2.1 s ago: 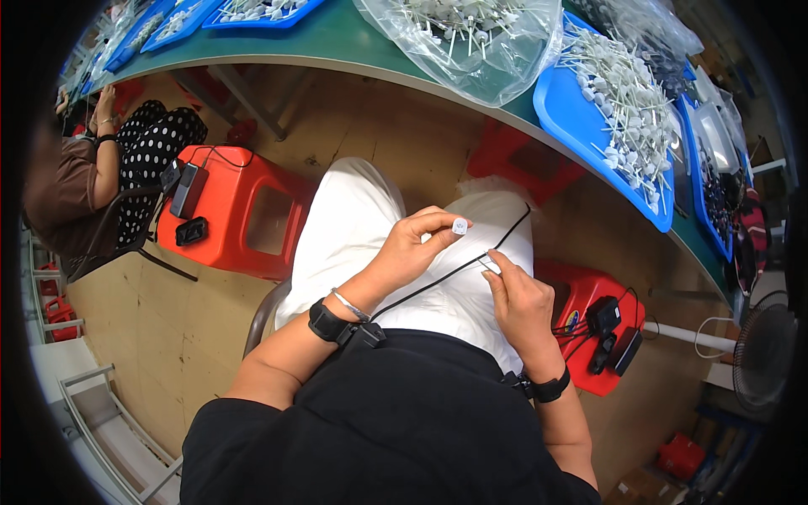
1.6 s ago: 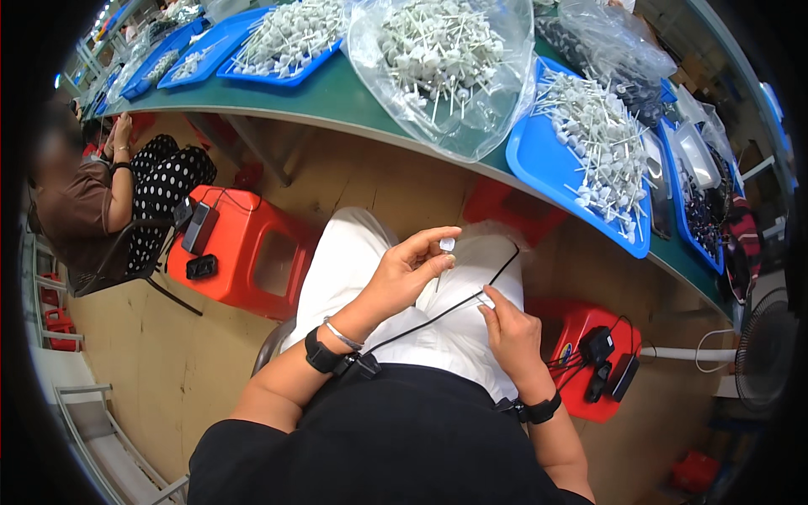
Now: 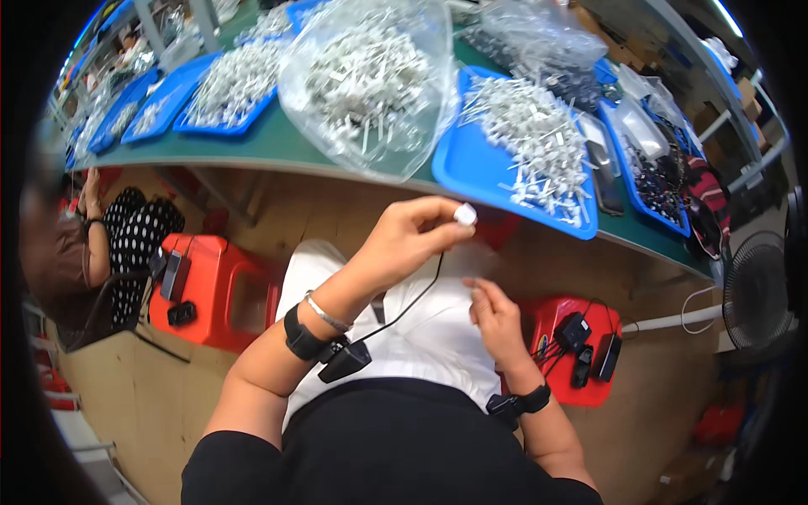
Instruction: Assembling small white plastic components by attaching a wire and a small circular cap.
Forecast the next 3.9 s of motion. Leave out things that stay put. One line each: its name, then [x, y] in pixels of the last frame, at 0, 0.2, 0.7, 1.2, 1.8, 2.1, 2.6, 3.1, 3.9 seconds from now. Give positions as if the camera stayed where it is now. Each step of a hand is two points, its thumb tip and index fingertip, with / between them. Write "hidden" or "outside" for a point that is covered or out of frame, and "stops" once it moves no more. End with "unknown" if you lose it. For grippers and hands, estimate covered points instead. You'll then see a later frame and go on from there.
metal tweezers: [473, 284] [453, 284] [425, 302] [420, 305] [421, 307] [422, 308] [419, 311] stops
white plastic stemmed component: [465, 215] [408, 282] [407, 295] [407, 296] [408, 297] [410, 297] [409, 299] [405, 294] [411, 301]
left hand: [468, 224]/[471, 217] [409, 289]/[414, 283] [409, 297]/[409, 296] [405, 297]/[399, 298] [404, 299]/[409, 292] [402, 299]/[407, 293] [402, 300]/[404, 294] [408, 296]/[412, 292] [410, 303]/[417, 299]
right hand: [471, 294]/[464, 286] [453, 296]/[446, 284] [427, 310]/[432, 299] [422, 315]/[428, 307] [426, 315]/[431, 304] [426, 317]/[432, 306] [421, 323]/[430, 316] [419, 323]/[424, 320] [426, 315]/[419, 334]

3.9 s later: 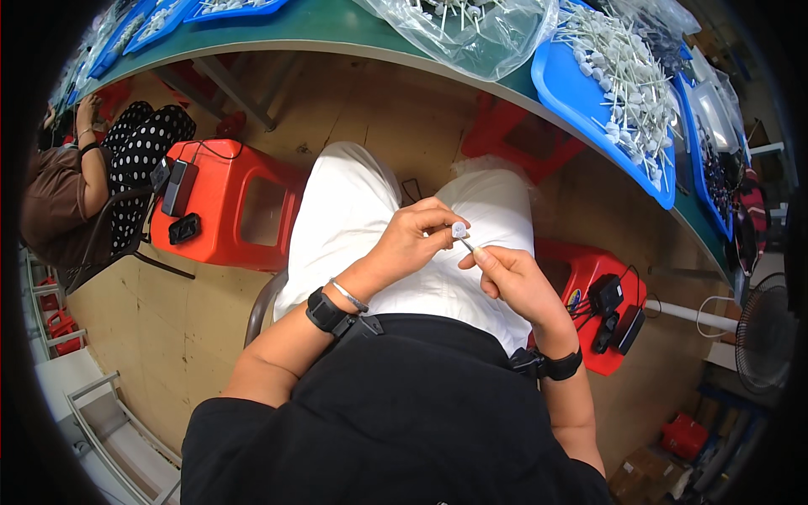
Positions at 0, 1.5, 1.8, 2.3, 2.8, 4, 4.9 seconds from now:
left hand: [459, 231]/[467, 227] [460, 242]/[466, 239] [463, 241]/[468, 240] [462, 237]/[467, 237] [456, 229]/[455, 229] [458, 238]/[455, 241] [461, 237]/[460, 239]
right hand: [477, 250]/[463, 269] [472, 255]/[465, 277] [472, 256]/[463, 276] [469, 254]/[471, 255] [467, 259]/[475, 255] [482, 252]/[491, 237] [478, 248]/[488, 231]

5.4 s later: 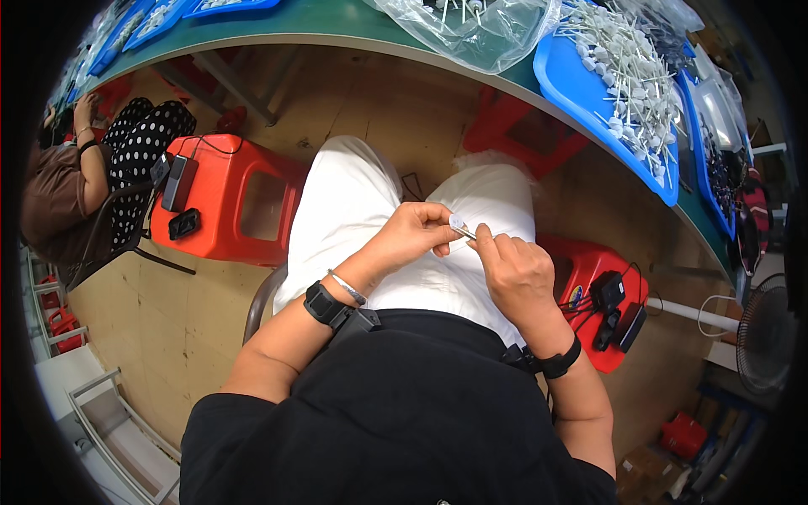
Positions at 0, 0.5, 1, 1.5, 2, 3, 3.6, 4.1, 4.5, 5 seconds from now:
right hand: [477, 247]/[487, 229] [477, 246]/[487, 233] [477, 249]/[478, 254] [475, 245]/[466, 266] [475, 240]/[465, 270] [475, 246]/[468, 265] [477, 249]/[471, 268] [479, 250]/[481, 250] [474, 251]/[484, 242] [482, 250]/[493, 239]

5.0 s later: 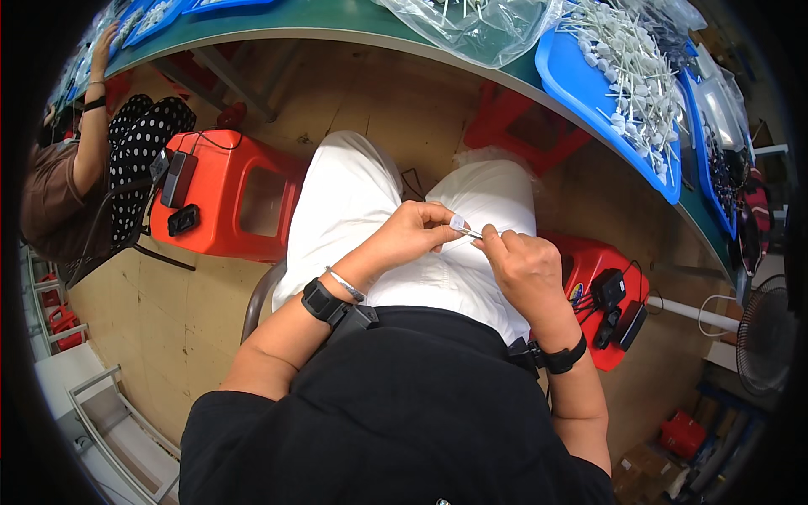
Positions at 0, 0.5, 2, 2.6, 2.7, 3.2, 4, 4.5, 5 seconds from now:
metal tweezers: [475, 234] [479, 237] [494, 247] [499, 246] [511, 235] [496, 228] [485, 242] [479, 248] [479, 247]
white plastic stemmed component: hidden hidden hidden [640, 68] [601, 71] [457, 212] [459, 221] [462, 231] [462, 233]
left hand: [461, 233]/[466, 230] [464, 226]/[471, 227] [584, 87]/[608, 95] [634, 81]/[634, 78] [603, 88]/[606, 84] [460, 221]/[474, 217] [460, 235]/[470, 224] [461, 235]/[470, 230] [461, 237]/[469, 233]
right hand: [481, 246]/[493, 235] [480, 249]/[494, 231] [488, 261]/[497, 250] [498, 256]/[504, 247] [510, 248]/[510, 238] [495, 242]/[497, 231] [487, 256]/[493, 247] stops

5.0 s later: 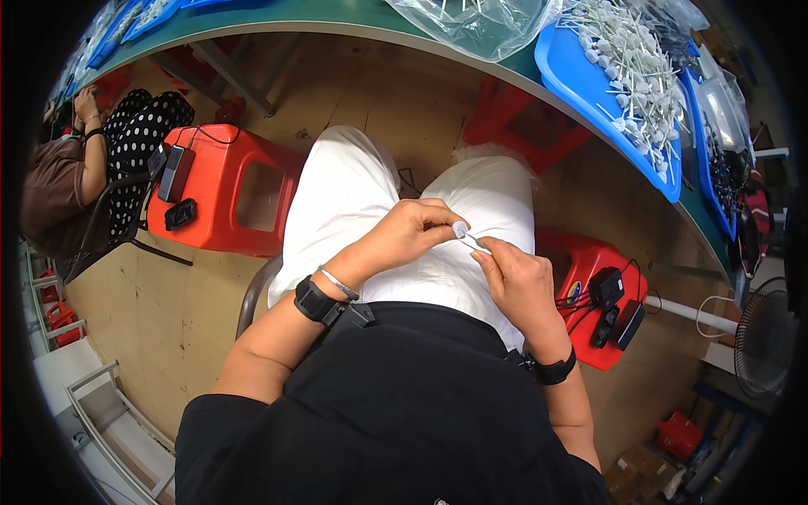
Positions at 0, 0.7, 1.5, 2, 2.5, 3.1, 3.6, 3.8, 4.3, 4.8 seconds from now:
metal tweezers: [476, 244] [457, 259] [470, 248] [470, 253] [470, 253] [469, 253] [469, 251] [470, 245] stops
right hand: [479, 255]/[485, 245] [465, 269]/[473, 268] [477, 257]/[475, 262] [477, 252]/[463, 278] [473, 256]/[461, 279] [473, 257]/[458, 276] [474, 256]/[462, 275] [474, 257]/[467, 265] [473, 251]/[478, 245] [473, 249]/[480, 243]

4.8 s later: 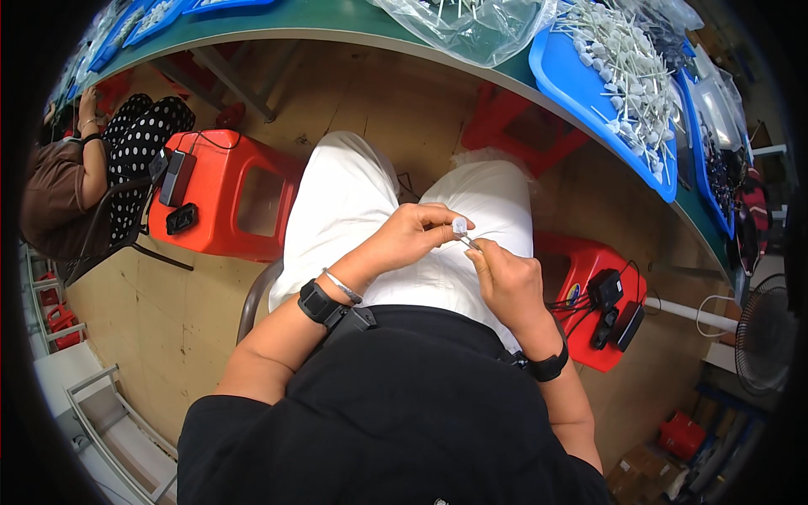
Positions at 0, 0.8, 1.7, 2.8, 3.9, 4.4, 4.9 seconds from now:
right hand: [471, 251]/[478, 245] [468, 258]/[471, 259] [472, 257]/[469, 262] [471, 256]/[480, 253] [470, 254]/[474, 257] [474, 260]/[479, 262] [471, 255]/[482, 248]

